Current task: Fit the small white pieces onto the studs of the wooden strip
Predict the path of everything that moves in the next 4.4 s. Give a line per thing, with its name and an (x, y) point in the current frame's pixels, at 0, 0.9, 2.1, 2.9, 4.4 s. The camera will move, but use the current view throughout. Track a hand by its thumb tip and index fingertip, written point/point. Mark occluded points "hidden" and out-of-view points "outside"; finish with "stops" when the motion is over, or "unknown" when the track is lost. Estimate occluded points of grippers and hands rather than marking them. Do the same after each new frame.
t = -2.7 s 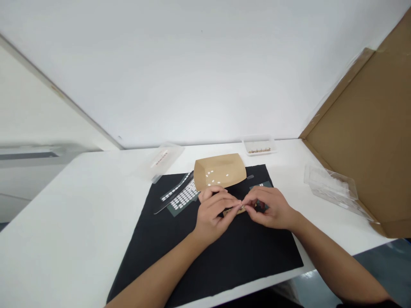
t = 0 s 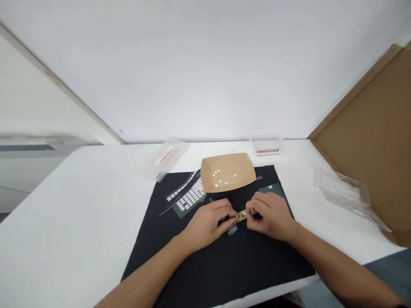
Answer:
right hand: (253, 210)/(251, 214) (242, 212)/(244, 216) (241, 214)/(246, 219) (242, 217)/(247, 223) (269, 191)/(262, 190)

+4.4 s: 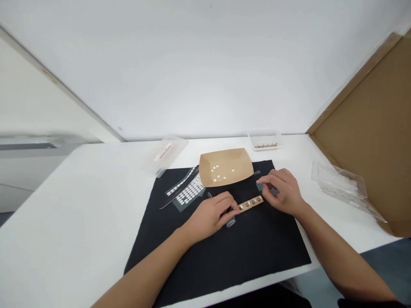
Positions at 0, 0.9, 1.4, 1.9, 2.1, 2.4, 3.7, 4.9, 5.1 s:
wooden strip with studs: (249, 204) (248, 206) (246, 206) (246, 206) (246, 207) (245, 206) (241, 208) stops
small stud with white piece: hidden hidden hidden hidden hidden hidden (239, 208) (241, 221) (241, 225)
left hand: (238, 211)/(237, 213) (235, 213)/(238, 212) (235, 213)/(238, 213) (235, 213)/(238, 214) (235, 212)/(239, 213) (236, 215)/(238, 214) (235, 211)/(236, 208) (237, 224)/(241, 222) (238, 227)/(241, 226)
right hand: (266, 184)/(259, 184) (258, 205)/(254, 200) (254, 202)/(254, 203) (256, 202)/(256, 204) (256, 202)/(256, 204) (256, 202)/(256, 204) (238, 213)/(238, 208) (240, 229)/(245, 224) (239, 233)/(247, 227)

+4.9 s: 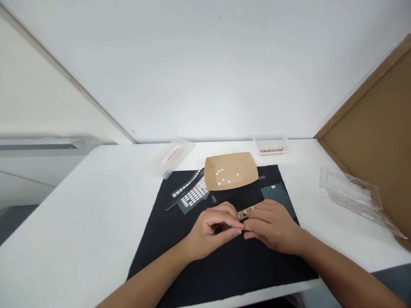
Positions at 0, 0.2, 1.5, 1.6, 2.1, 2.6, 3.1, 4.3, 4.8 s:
brown paper tray: (231, 171) (231, 171) (231, 171) (231, 171) (231, 171) (231, 171) (231, 171) (236, 190) (235, 191)
small stud with white piece: (244, 228) (244, 231) (246, 236) (246, 236) (246, 233) (248, 226) (253, 207) (265, 191) (256, 196)
left hand: (240, 231)/(245, 229) (241, 233)/(244, 233) (237, 231)/(238, 234) (237, 232)/(237, 237) (236, 231)/(240, 235) (239, 242)/(244, 226) (219, 192)/(223, 188) (223, 214)/(227, 220) (227, 207)/(235, 204)
right hand: (243, 236)/(248, 230) (242, 240)/(250, 234) (239, 245)/(249, 236) (238, 246)/(249, 237) (240, 243)/(248, 234) (245, 234)/(249, 230) (254, 211)/(255, 213) (267, 195)/(262, 198) (258, 200)/(255, 201)

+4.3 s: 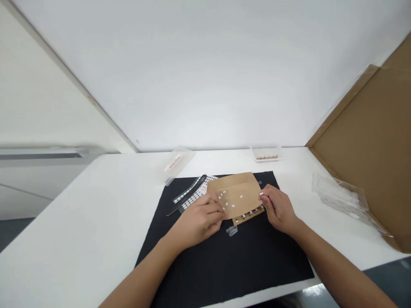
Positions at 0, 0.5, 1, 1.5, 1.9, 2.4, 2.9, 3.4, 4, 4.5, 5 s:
small stud with white piece: (261, 194) (253, 198) (238, 198) (232, 211) (231, 211) (227, 215) (229, 217) (230, 216) (231, 220) (231, 218) (231, 215)
left hand: (223, 217)/(226, 223) (227, 210)/(234, 206) (223, 210)/(229, 208) (226, 210)/(232, 210) (227, 208)/(231, 209) (225, 211)/(223, 220) (225, 214)/(222, 222) (227, 216)/(230, 217) (228, 217)/(231, 222) (228, 214)/(229, 221) (228, 213)/(229, 218)
right hand: (263, 197)/(259, 201) (255, 202)/(252, 204) (242, 203)/(243, 210) (236, 211)/(236, 216) (234, 213)/(237, 216) (231, 217)/(233, 220) (230, 218)/(234, 223) (233, 216)/(238, 223) (233, 218)/(238, 221) (236, 215)/(234, 216) (234, 215)/(230, 215)

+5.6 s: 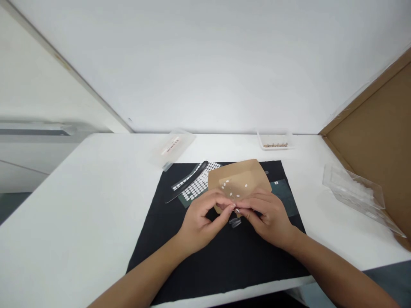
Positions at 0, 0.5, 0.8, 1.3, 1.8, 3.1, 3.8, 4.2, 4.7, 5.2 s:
small stud with white piece: (237, 210) (249, 194) (250, 192) (250, 193) (247, 205) (240, 213) (239, 210) (241, 210) hidden hidden
left hand: (231, 204)/(233, 209) (217, 188)/(220, 188) (218, 189)/(225, 184) (229, 211)/(231, 209) (228, 202)/(227, 199) (241, 230)/(235, 218) (241, 229)/(234, 215) (240, 227)/(236, 216) (240, 224)/(235, 218) (239, 223)/(235, 218)
right hand: (239, 207)/(231, 207) (252, 191)/(246, 189) (254, 190)/(247, 189) (253, 192)/(249, 191) (246, 201)/(246, 204) (238, 213)/(241, 211) (238, 210)/(242, 210) (240, 212)/(242, 209) (246, 207)/(242, 201) (244, 210)/(241, 208)

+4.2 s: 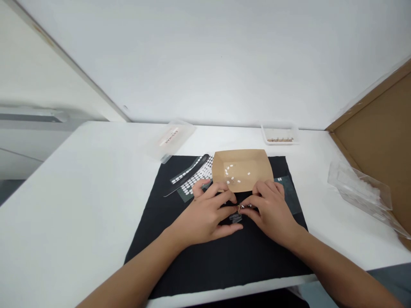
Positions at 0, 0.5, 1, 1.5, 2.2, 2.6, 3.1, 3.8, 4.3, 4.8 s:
left hand: (241, 224)/(237, 213) (241, 221)/(236, 215) (240, 220)/(235, 214) (241, 220)/(237, 214) (241, 220)/(236, 214) (241, 220)/(236, 214) (241, 219)/(237, 214) (235, 210)/(240, 206) (238, 213)/(245, 213) (233, 207)/(240, 208)
right hand: (241, 208)/(243, 205) (248, 203)/(244, 197) (246, 206)/(243, 204) (245, 207)/(242, 205) (244, 212)/(242, 205) (250, 211)/(249, 202) (249, 205)/(252, 205) (247, 216)/(247, 217) (242, 224)/(244, 220) (239, 214)/(240, 213)

